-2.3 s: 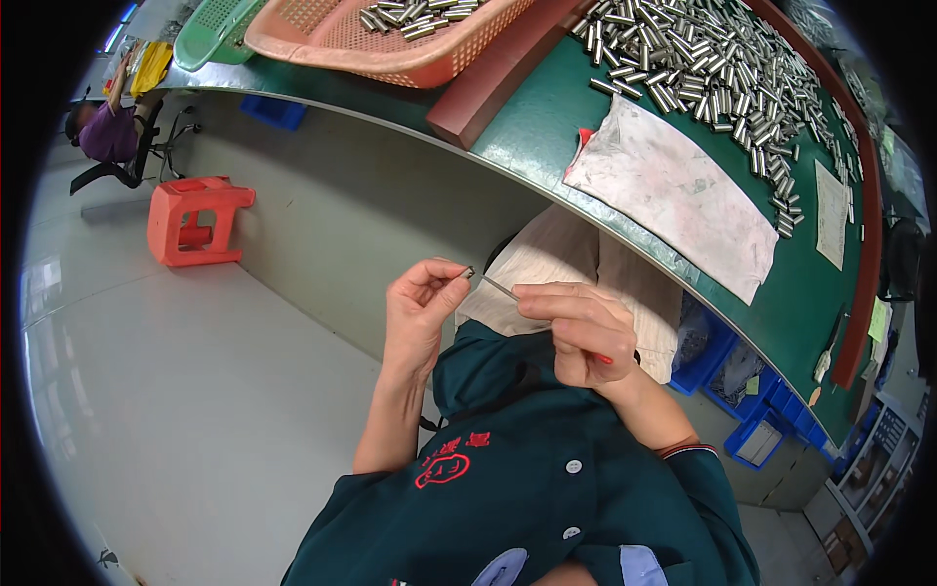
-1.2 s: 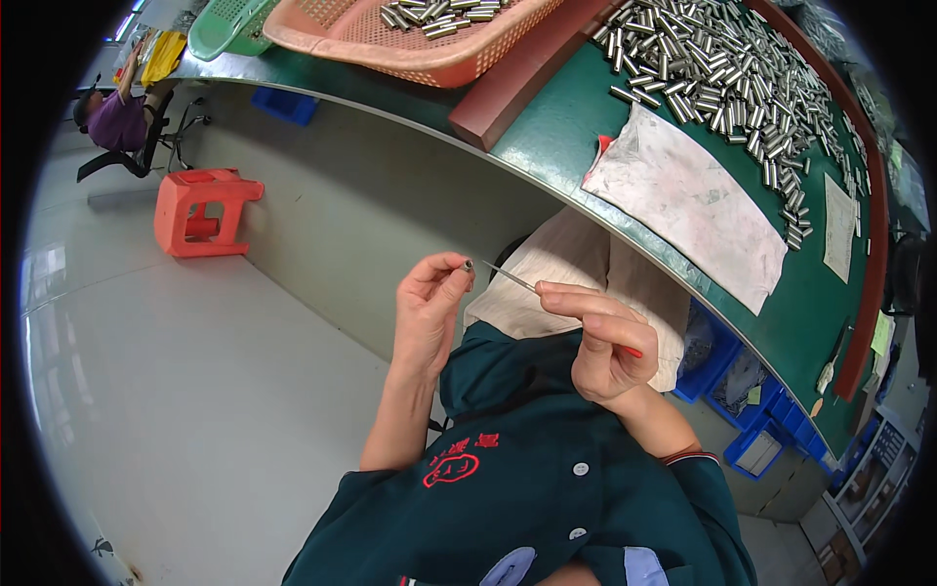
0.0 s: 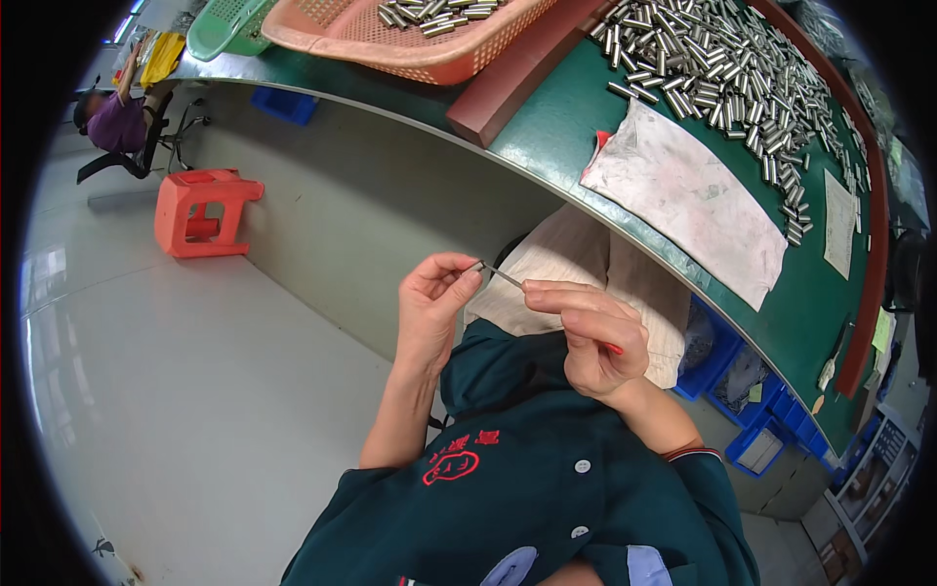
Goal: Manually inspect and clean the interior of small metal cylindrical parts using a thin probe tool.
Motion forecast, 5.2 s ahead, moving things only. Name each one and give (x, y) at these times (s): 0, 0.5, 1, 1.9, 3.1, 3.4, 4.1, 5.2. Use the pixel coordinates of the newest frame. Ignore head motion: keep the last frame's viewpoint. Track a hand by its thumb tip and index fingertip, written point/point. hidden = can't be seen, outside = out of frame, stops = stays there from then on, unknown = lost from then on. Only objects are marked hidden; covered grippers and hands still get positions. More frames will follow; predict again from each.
thin metal probe with red handle: (545, 302) (523, 306) (555, 313) (542, 319) (634, 308) (674, 324) (633, 307) (629, 295)
small hollow metal cylinder: (477, 267) (466, 260) (466, 276) (482, 271) (466, 307) (521, 506) (479, 248) (488, 249)
left hand: (473, 277)/(469, 263) (463, 272)/(457, 259) (448, 267)/(471, 283) (466, 273)/(479, 273) (448, 307)/(463, 306) (479, 527)/(513, 489) (457, 239)/(481, 239) (472, 242)/(486, 238)
right hand: (547, 322)/(560, 315) (534, 339)/(538, 328) (553, 344)/(573, 325) (524, 361)/(562, 331) (687, 372)/(700, 336) (737, 402)/(749, 357) (686, 348)/(683, 313) (668, 311)/(674, 294)

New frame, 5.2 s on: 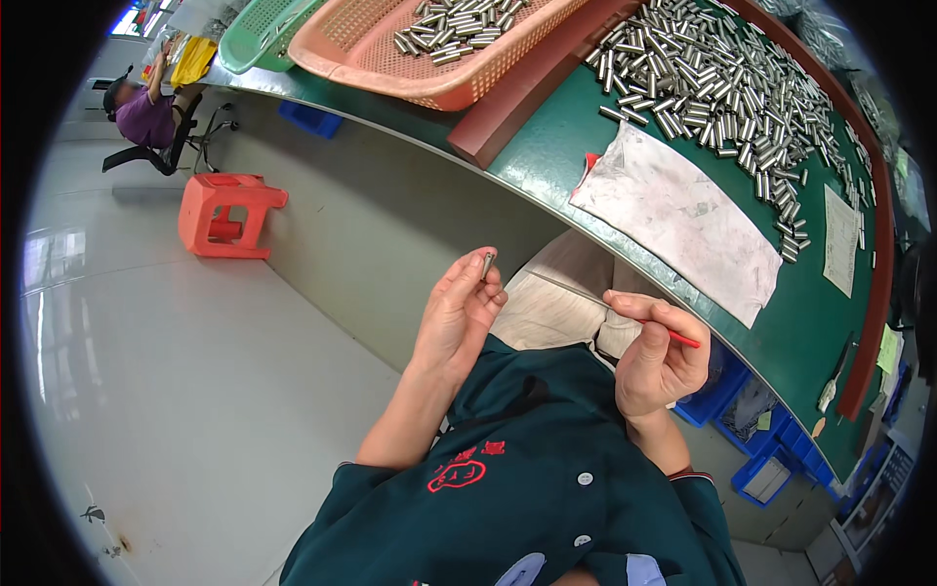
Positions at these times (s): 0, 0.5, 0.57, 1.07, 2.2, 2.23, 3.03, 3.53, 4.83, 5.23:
thin metal probe with red handle: (611, 306) (590, 296) (589, 296) (607, 306) (615, 313) (616, 314) (680, 308) (720, 299) (735, 291) (743, 296)
small hollow metal cylinder: (488, 264) (481, 267) (481, 268) (488, 269) (497, 281) (498, 282) (502, 276) (520, 270) hidden hidden
left hand: (473, 256)/(487, 254) (467, 260)/(483, 249) (466, 259)/(482, 248) (476, 258)/(493, 247) (488, 280)/(497, 280) (491, 282)/(498, 280) (507, 284)/(512, 270) (527, 287)/(520, 259) (654, 127)/(663, 119) (534, 214)/(533, 199)
right hand: (649, 323)/(655, 307) (621, 307)/(624, 291) (623, 309)/(627, 292) (648, 327)/(656, 309) (658, 335)/(663, 317) (660, 335)/(665, 317) (731, 352)/(735, 324) (760, 340)/(766, 316) (746, 311)/(757, 302) (754, 328)/(763, 317)

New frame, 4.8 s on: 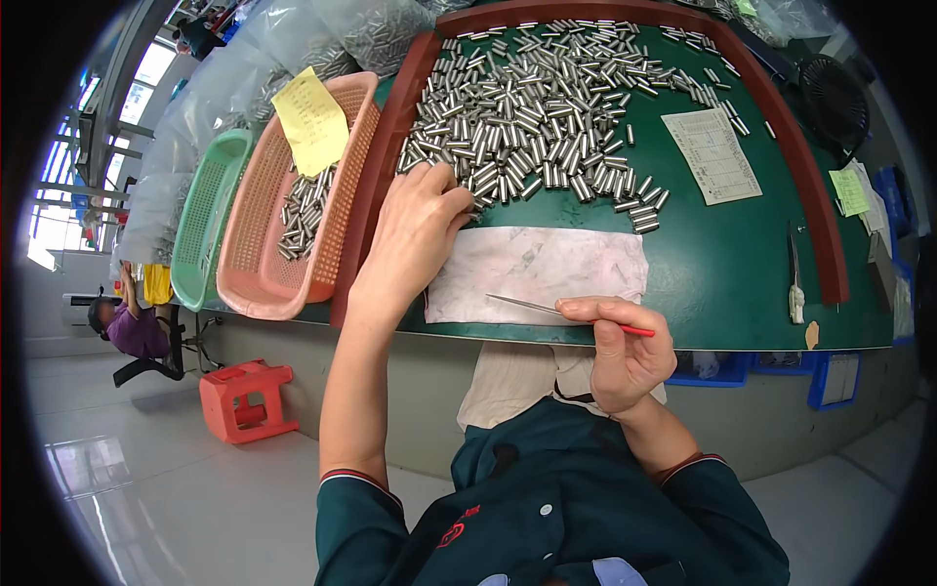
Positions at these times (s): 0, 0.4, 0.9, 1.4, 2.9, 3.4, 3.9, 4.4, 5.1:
thin metal probe with red handle: (568, 314) (570, 316) (435, 414) (431, 413) (434, 405) (432, 407) (431, 408) (433, 410) (429, 418)
small hollow metal cylinder: hidden (399, 344) (413, 383) (412, 383) (414, 388) (415, 389) (414, 387) (414, 390) (404, 389)
left hand: (457, 217)/(458, 206) (399, 347)/(391, 338) (404, 393)/(412, 386) (407, 393)/(411, 386) (406, 394)/(421, 383) (406, 392)/(422, 383) (409, 394)/(422, 383) stops
right hand: (594, 320)/(596, 307) (599, 334)/(601, 320) (452, 444)/(441, 432) (449, 432)/(435, 426) (445, 417)/(440, 410) unknown

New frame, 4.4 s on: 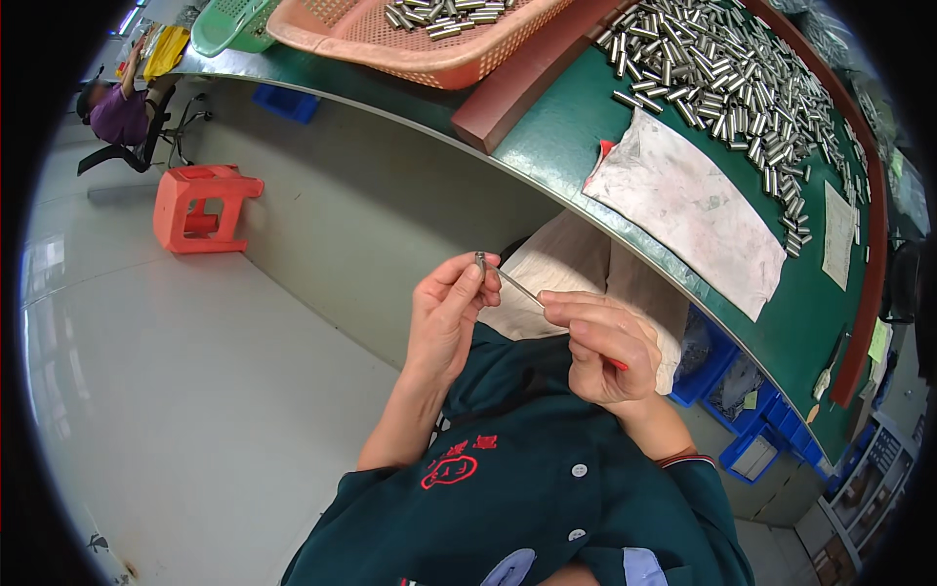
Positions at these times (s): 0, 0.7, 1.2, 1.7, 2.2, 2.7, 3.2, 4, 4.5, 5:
thin metal probe with red handle: (550, 311) (524, 315) (577, 311) (581, 297) (563, 307) (526, 304) (556, 296) (546, 300) (549, 297) (553, 298)
small hollow metal cylinder: (480, 264) (466, 256) (483, 266) (492, 276) (489, 276) (464, 267) (463, 266) (469, 273) (466, 273) (462, 282)
left hand: (471, 268)/(490, 260) (466, 267)/(481, 256) (476, 270)/(483, 257) (480, 283)/(485, 275) (476, 281)/(481, 274) (454, 271)/(459, 265) (447, 270)/(456, 263) (453, 276)/(464, 273) (452, 272)/(462, 267) (450, 277)/(464, 278)
right hand: (556, 333)/(570, 324) (528, 343)/(537, 328) (617, 356)/(617, 328) (623, 316)/(623, 297) (589, 340)/(596, 311) (527, 315)/(533, 309) (571, 315)/(580, 309) (567, 306)/(572, 304) (567, 309)/(575, 300) (582, 307)/(590, 301)

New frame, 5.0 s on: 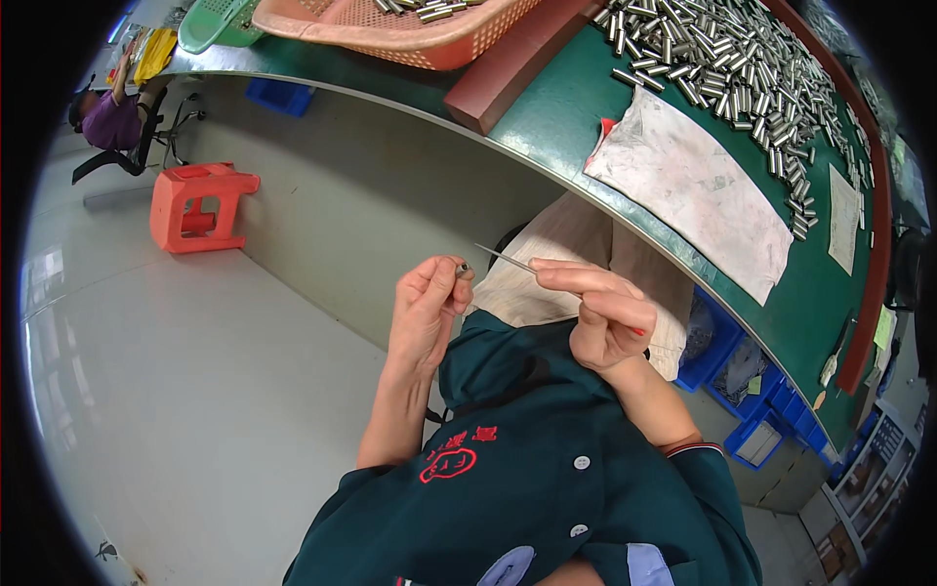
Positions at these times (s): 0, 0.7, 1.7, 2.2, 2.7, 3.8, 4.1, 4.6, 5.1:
thin metal probe with red handle: (555, 283) (554, 287) (546, 297) (536, 298) (531, 301) (545, 297) (534, 293) (531, 294) (531, 309)
left hand: (448, 264)/(462, 265) (453, 263)/(462, 259) (445, 259)/(455, 256) (454, 263)/(457, 259) (446, 257)/(448, 251) (438, 251)/(461, 264) (443, 250)/(465, 268) (447, 259)/(461, 258) (449, 265)/(457, 257)
right hand: (585, 292)/(593, 286) (569, 295)/(571, 294) (563, 311)/(571, 304) (533, 306)/(548, 302) (529, 315)/(549, 310) (542, 305)/(565, 301) (548, 302)/(555, 296) (535, 306)/(550, 300) (528, 337)/(554, 322)

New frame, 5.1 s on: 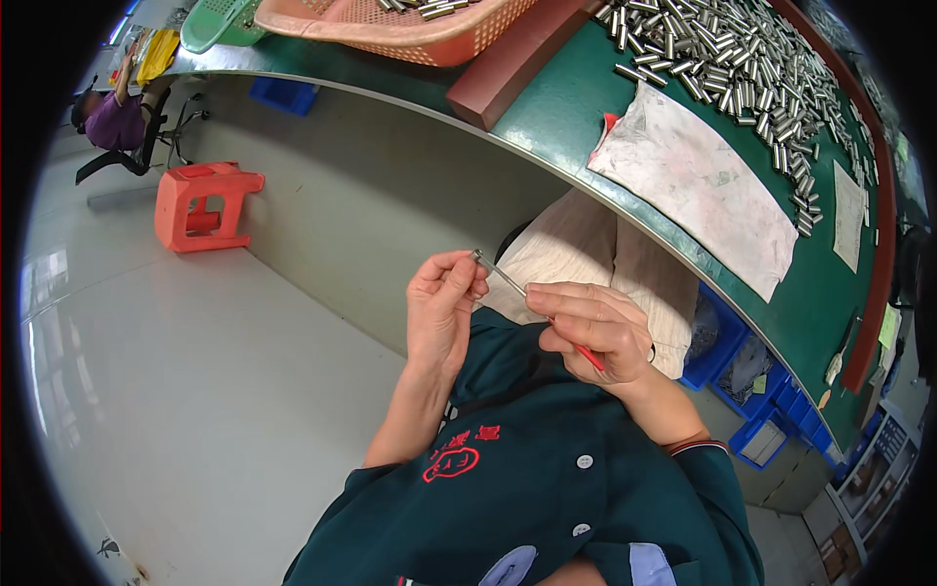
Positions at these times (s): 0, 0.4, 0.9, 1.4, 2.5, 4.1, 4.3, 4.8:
thin metal probe with red handle: (536, 305) (540, 300) (550, 310) (563, 296) (570, 284) (771, 254) stops
small hollow metal cylinder: (474, 256) (472, 254) (437, 241) (457, 258) (469, 264) (472, 234) (471, 239) (484, 242)
left hand: (454, 261)/(462, 254) (456, 258)/(461, 251) (416, 242)/(427, 238) (438, 256)/(452, 259) (446, 251)/(469, 268) (446, 208)/(471, 241) (449, 214)/(466, 253) (465, 219)/(477, 254)
right hand: (532, 332)/(559, 317) (544, 324)/(560, 314) (555, 347)/(565, 338) (563, 309)/(582, 302) (604, 296)/(614, 284) (817, 303)/(814, 276) stops

